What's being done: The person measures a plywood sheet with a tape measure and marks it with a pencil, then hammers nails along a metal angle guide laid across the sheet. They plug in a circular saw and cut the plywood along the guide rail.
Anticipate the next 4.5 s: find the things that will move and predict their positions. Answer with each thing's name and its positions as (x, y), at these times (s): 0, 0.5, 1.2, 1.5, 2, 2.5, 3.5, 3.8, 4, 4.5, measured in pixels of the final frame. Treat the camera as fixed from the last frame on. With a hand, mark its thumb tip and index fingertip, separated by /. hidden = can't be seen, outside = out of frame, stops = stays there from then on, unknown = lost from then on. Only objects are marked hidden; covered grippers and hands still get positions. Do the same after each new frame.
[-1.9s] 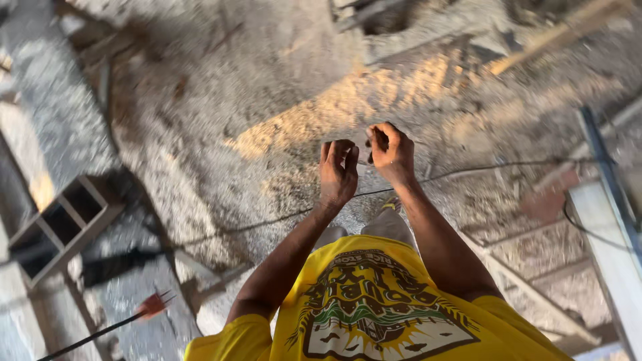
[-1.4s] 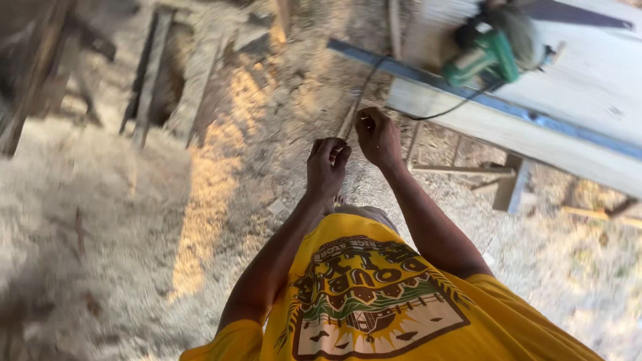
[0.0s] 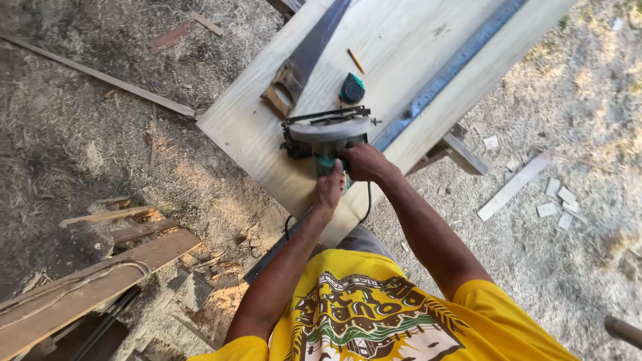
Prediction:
green circular saw: (329, 140) (336, 157) (352, 294) (348, 338) outside outside (297, 316) (288, 302) (289, 297) (300, 270)
black power cord: (368, 206) (368, 206) (368, 206) (300, 304) (297, 295) (304, 287) (277, 271) (279, 258) stops
left hand: (338, 162)/(343, 182) (329, 165)/(330, 185) (334, 259)/(331, 253) (322, 278)/(320, 270) (291, 300)/(305, 294) (283, 308)/(286, 294) (264, 259)/(261, 259) (265, 265)/(258, 261) (268, 263)/(263, 252) (279, 246)/(273, 231)
right hand: (348, 169)/(341, 162) (334, 181)/(330, 168) (342, 287)/(352, 273) (340, 320)/(356, 305) (338, 352)/(349, 341) (346, 343)/(357, 330) (300, 302)/(313, 295) (290, 294)/(304, 291) (291, 289)/(306, 285) (298, 267)/(311, 264)

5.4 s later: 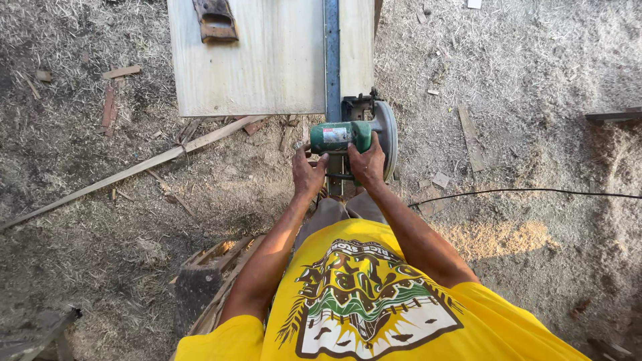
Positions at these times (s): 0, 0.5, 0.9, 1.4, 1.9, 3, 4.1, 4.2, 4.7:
green circular saw: (357, 135) (355, 135) (356, 133) (370, 126) (392, 101) (376, 164) (400, 105) (401, 91) (375, 63)
left hand: (326, 157)/(309, 145) (326, 150)/(309, 139) (350, 143)/(339, 136) (362, 119)/(352, 135) (372, 102)/(363, 116) (358, 162)/(342, 175) (382, 120)/(381, 116) (376, 110)/(379, 105) (349, 94)/(353, 77)
right hand: (351, 143)/(362, 134) (350, 146)/(357, 132) (346, 143)/(355, 133) (346, 148)/(355, 133) (376, 142)/(371, 120) (363, 206)/(359, 182) (409, 140)/(418, 106) (405, 130)/(413, 96) (372, 116)/(374, 87)

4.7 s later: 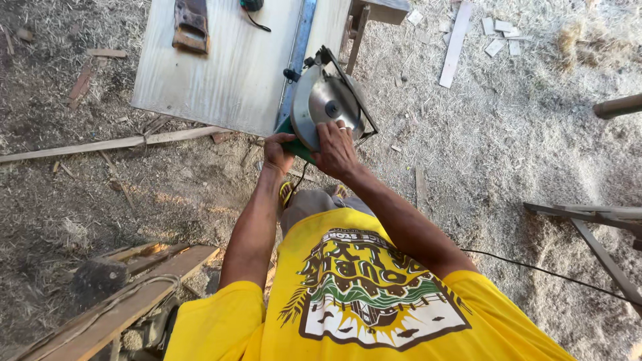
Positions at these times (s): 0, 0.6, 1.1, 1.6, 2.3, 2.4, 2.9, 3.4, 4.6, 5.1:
green circular saw: (323, 108) (308, 108) (314, 116) (316, 113) (322, 109) (321, 108) (318, 107) (316, 107) (308, 111) (305, 113)
left hand: (294, 129)/(303, 115) (289, 106)/(271, 92) (298, 96)/(292, 73) (293, 98)/(272, 81) (333, 106)/(285, 82) (331, 105)/(283, 82) (325, 107)/(281, 86) (324, 106)/(279, 84) (291, 113)/(259, 111) (283, 103)/(264, 118)
right hand: (312, 154)/(318, 129) (279, 157)/(290, 128) (344, 126)/(352, 140) (326, 162)/(325, 172) (327, 150)/(312, 157) (327, 151)/(310, 156) (313, 158)/(317, 173) (316, 159)/(312, 164) (333, 149)/(339, 163) (359, 127)/(390, 109)

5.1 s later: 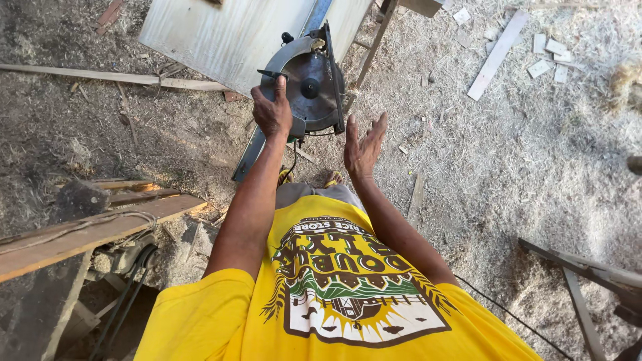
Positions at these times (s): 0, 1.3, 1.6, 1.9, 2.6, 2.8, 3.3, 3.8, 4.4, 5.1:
green circular saw: (305, 87) (310, 87) (315, 85) (322, 85) stops
left hand: (283, 71)/(263, 82) (287, 80)/(265, 92) (292, 81)/(274, 97) (300, 85)/(286, 99) (303, 90)/(299, 98) stops
right hand: (351, 114)/(391, 104) (331, 134)/(334, 141) (327, 132)/(320, 140) (342, 129)/(326, 137) (331, 135)/(338, 136) (348, 131)/(331, 139) (338, 131)/(342, 139) (326, 139)/(340, 132) (322, 135)/(334, 139) (331, 134)/(332, 144)

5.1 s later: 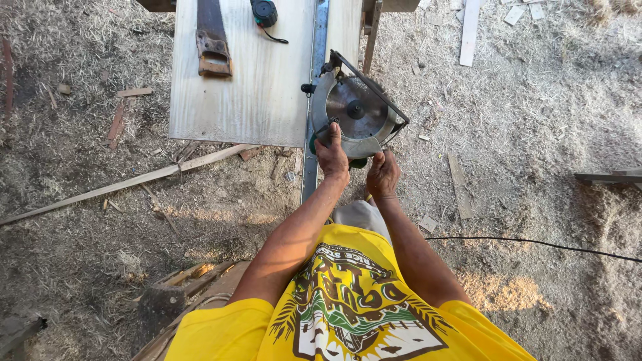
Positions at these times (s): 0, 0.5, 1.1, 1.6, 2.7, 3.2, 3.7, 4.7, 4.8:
green circular saw: (351, 110) (352, 111) (354, 111) (354, 110) (369, 168) (346, 185) (338, 173) stops
black power cord: (517, 240) (517, 240) (517, 240) (517, 240) (351, 210) (295, 227) (259, 192) (281, 192) (283, 192)
left hand: (333, 124)/(330, 129) (334, 125)/(331, 129) (337, 122)/(329, 129) (358, 136)/(321, 133) (342, 217)/(341, 201) (283, 233)/(278, 231) (250, 192)/(254, 194) (274, 185)/(269, 186) (274, 185)/(269, 187)
right hand: (377, 146)/(378, 156) (385, 147)/(381, 158) (392, 143)/(376, 160) (332, 168)/(338, 139) (365, 180)/(370, 168) (340, 186)/(352, 180) (332, 174)/(344, 169) (326, 179)/(336, 171) (326, 178)/(335, 171)

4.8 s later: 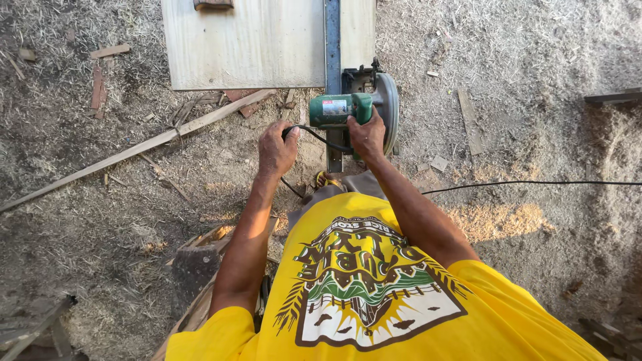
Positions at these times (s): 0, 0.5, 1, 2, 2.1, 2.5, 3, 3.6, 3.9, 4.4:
green circular saw: (358, 110) (357, 109) (356, 107) (359, 112) (358, 112) (358, 113) (357, 109) (357, 106) (357, 103) (357, 97)
black power cord: (311, 132) (314, 137) (315, 138) (320, 146) stops
left hand: (297, 129)/(291, 131) (299, 132)/(293, 133) (303, 135)/(295, 131) (327, 90)/(337, 65) (325, 88)/(336, 68) (327, 85)/(335, 69) (325, 87)/(334, 72) (326, 88)/(334, 74) (327, 83)/(335, 74) (331, 77)/(328, 68)

